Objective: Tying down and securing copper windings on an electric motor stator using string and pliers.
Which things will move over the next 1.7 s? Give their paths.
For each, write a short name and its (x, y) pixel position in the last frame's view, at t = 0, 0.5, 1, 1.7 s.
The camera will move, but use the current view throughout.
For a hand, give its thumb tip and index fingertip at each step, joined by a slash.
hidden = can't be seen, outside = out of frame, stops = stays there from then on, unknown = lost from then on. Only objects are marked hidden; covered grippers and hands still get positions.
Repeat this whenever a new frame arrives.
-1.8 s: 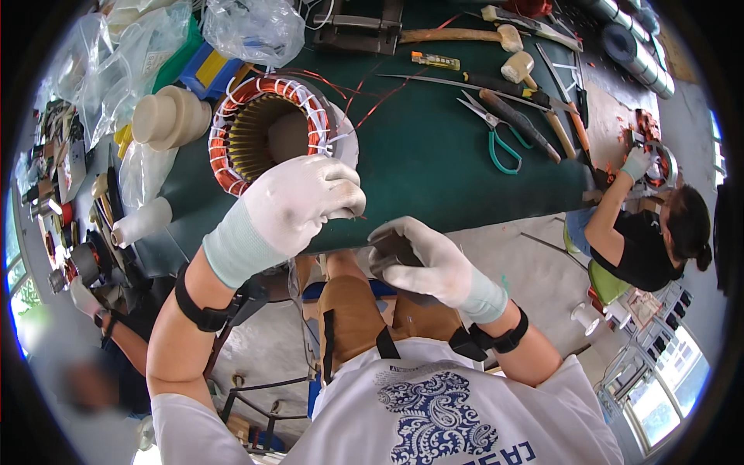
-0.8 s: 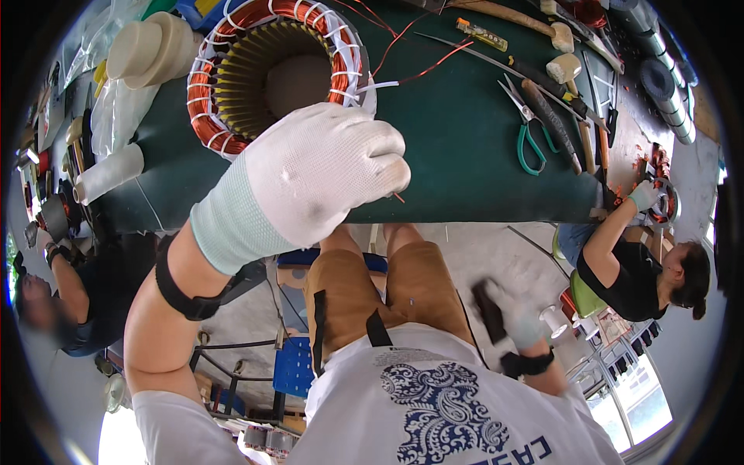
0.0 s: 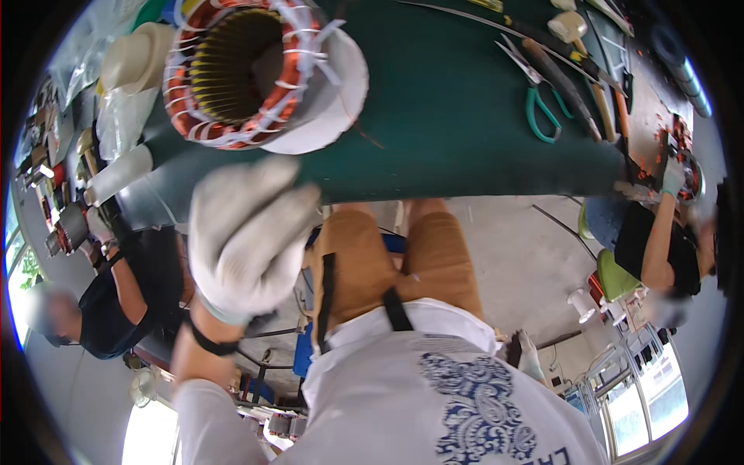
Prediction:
left hand: (291, 213)/(294, 186) (336, 295)/(329, 289) (340, 356)/(339, 349) (330, 138)/(356, 110)
right hand: (524, 332)/(514, 337) (561, 343)/(562, 341) (606, 372)/(616, 366) (430, 232)/(428, 191)

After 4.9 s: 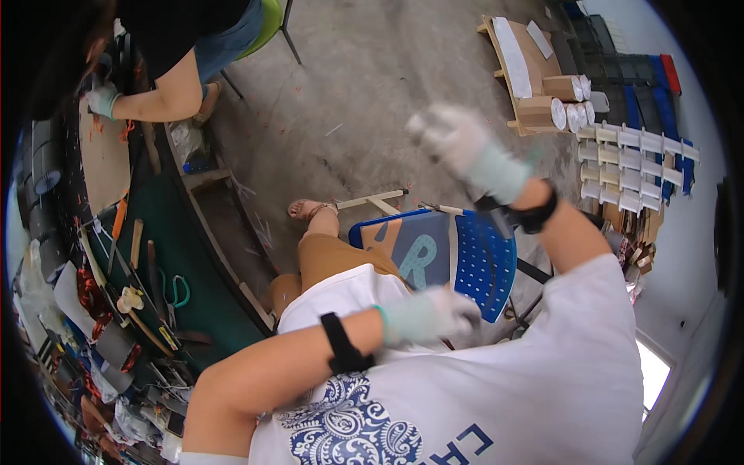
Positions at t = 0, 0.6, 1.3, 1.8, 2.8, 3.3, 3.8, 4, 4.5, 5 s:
left hand: (467, 326)/(470, 322) (377, 234)/(385, 239) (319, 281)/(331, 258) (294, 270)/(298, 254) (346, 334)/(337, 313) (350, 338)/(333, 314) (343, 329)/(340, 314) (343, 326)/(340, 311) (343, 313)/(332, 300) (347, 307)/(340, 298)
right hand: (414, 132)/(419, 130) (387, 255)/(387, 254) (380, 247)/(339, 219) (359, 269)/(335, 277) (409, 260)/(394, 255) (395, 250)/(372, 239) (425, 288)/(416, 281) (420, 299)/(417, 297) (422, 316)/(422, 304) (413, 311)/(412, 297)

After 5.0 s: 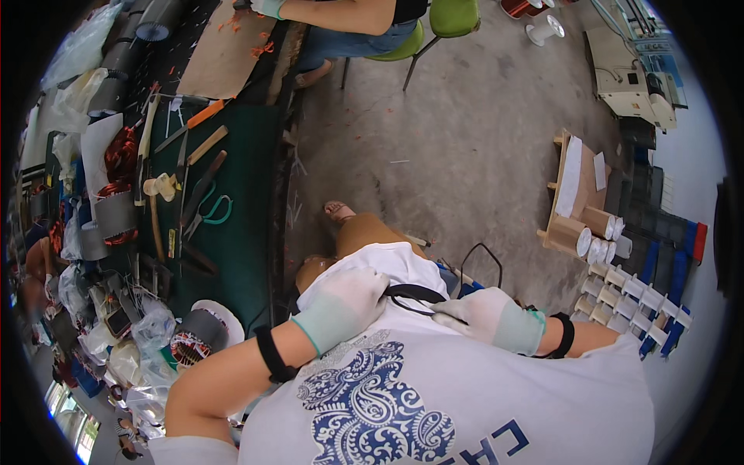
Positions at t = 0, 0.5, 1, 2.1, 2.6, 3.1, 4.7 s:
left hand: (383, 299)/(378, 290) (399, 280)/(395, 274) (411, 301)/(401, 295) (360, 384)/(365, 382) (400, 329)/(405, 327) (346, 420)/(345, 418) (377, 410)/(372, 397)
right hand: (440, 320)/(436, 313) (439, 314)/(436, 302) (444, 293)/(456, 294) (314, 362)/(308, 362) (289, 348)/(292, 342) (363, 397)/(363, 384) (350, 384)/(346, 374)

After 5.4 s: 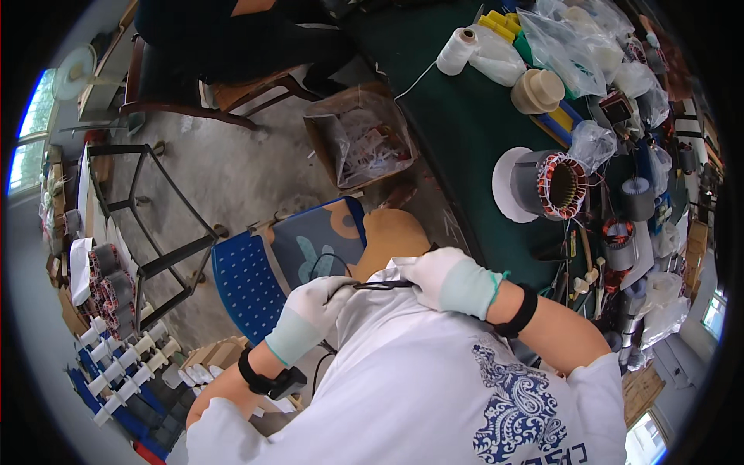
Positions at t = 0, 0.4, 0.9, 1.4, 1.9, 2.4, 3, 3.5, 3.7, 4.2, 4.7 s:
left hand: (347, 290)/(351, 283) (360, 303)/(357, 293) (385, 303)/(384, 288) (347, 292)/(353, 286) (378, 308)/(376, 293) (385, 287)/(377, 271) (368, 296)/(365, 289) (370, 292)/(358, 290) (371, 305)/(356, 301) (397, 287)/(386, 279) (406, 289)/(395, 282)
right hand: (413, 282)/(405, 268) (408, 278)/(420, 272) (405, 275)/(417, 269) (417, 268)/(406, 261) (408, 268)/(402, 258) (397, 285)/(387, 265) (490, 347)/(484, 343) (485, 368)/(478, 365) (488, 397)/(481, 393) (472, 363)/(467, 360) (455, 341)/(452, 333)

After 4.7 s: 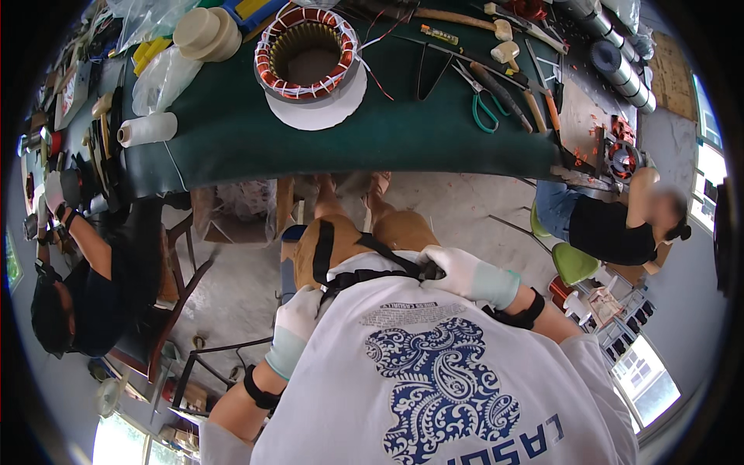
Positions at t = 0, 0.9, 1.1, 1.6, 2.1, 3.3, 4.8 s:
left hand: (331, 301)/(323, 302) (335, 298)/(327, 297) (329, 294)/(319, 296) (332, 315)/(326, 304) (282, 282)/(279, 271) (395, 286)/(384, 262) (376, 317)/(368, 281)
right hand: (421, 283)/(423, 267) (430, 257)/(432, 246) (435, 259)/(426, 248) (458, 204)/(449, 200) (433, 233)/(430, 228) (432, 233)/(416, 241) (401, 309)/(398, 280)

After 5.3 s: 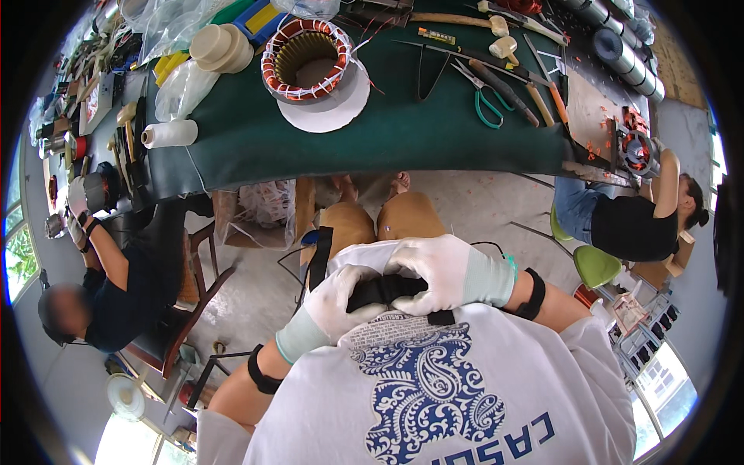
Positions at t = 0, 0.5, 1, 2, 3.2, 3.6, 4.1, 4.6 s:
left hand: (381, 311)/(371, 277) (376, 308)/(369, 275) (386, 316)/(378, 277) (389, 317)/(386, 279) (427, 314)/(417, 283) (418, 308)/(416, 267) (418, 293)/(416, 247) (432, 298)/(422, 254)
right hand: (399, 305)/(397, 273) (390, 314)/(391, 277) (410, 314)/(410, 286) (440, 304)/(458, 301) (466, 278)/(460, 290) (435, 280)/(428, 267) (430, 275)/(441, 264) (432, 287)/(431, 289)

